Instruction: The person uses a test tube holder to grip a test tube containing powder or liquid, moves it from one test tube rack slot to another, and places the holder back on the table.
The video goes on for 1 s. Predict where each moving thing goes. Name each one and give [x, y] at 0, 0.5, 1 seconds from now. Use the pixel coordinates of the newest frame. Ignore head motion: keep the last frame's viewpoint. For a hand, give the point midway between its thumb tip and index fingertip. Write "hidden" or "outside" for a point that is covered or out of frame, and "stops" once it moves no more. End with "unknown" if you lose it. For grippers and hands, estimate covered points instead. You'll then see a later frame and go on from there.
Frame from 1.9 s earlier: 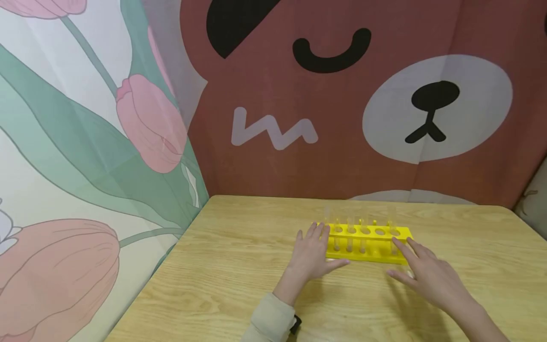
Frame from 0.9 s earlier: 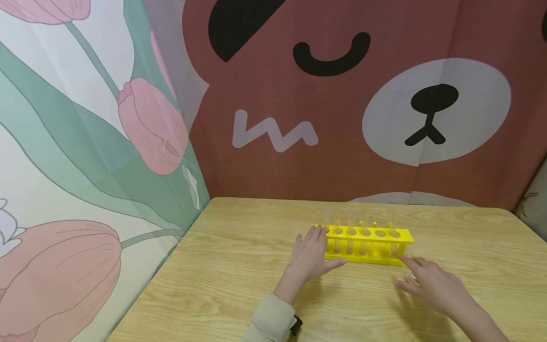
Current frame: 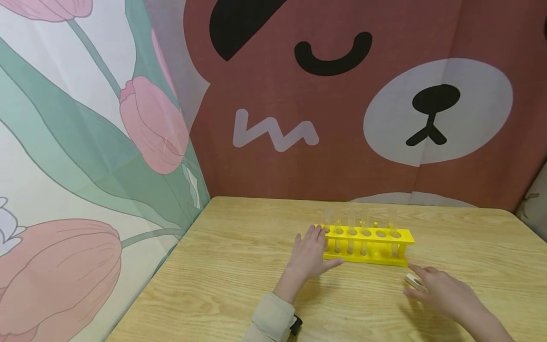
right hand: [407, 279] [414, 285] [424, 294]

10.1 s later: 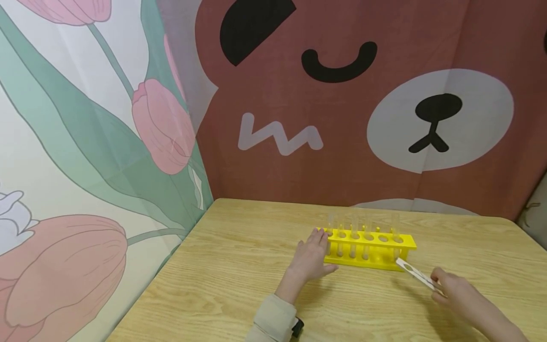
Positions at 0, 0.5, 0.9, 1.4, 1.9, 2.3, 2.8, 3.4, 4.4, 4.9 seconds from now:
wooden test tube holder clamp: [421, 276] [418, 271] [416, 268] [413, 265] [411, 262] [410, 261] [407, 259] [406, 257] stops
right hand: [434, 289] [432, 284] [428, 280] [426, 278] [423, 276] [422, 275] [419, 273] [416, 269] stops

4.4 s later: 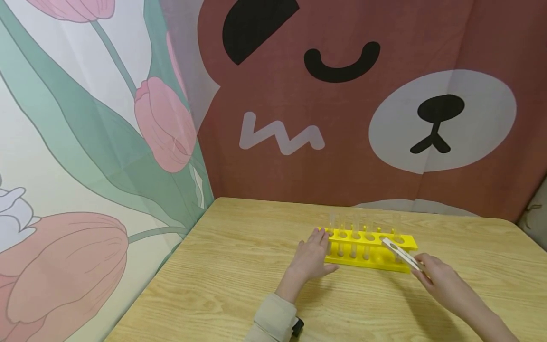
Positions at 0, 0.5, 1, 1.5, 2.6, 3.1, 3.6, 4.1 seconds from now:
wooden test tube holder clamp: [405, 256] [405, 255] [403, 254] [402, 253] [397, 249] [396, 251] stops
right hand: [416, 268] [415, 268] [413, 267] [411, 264] [405, 262] [406, 266] stops

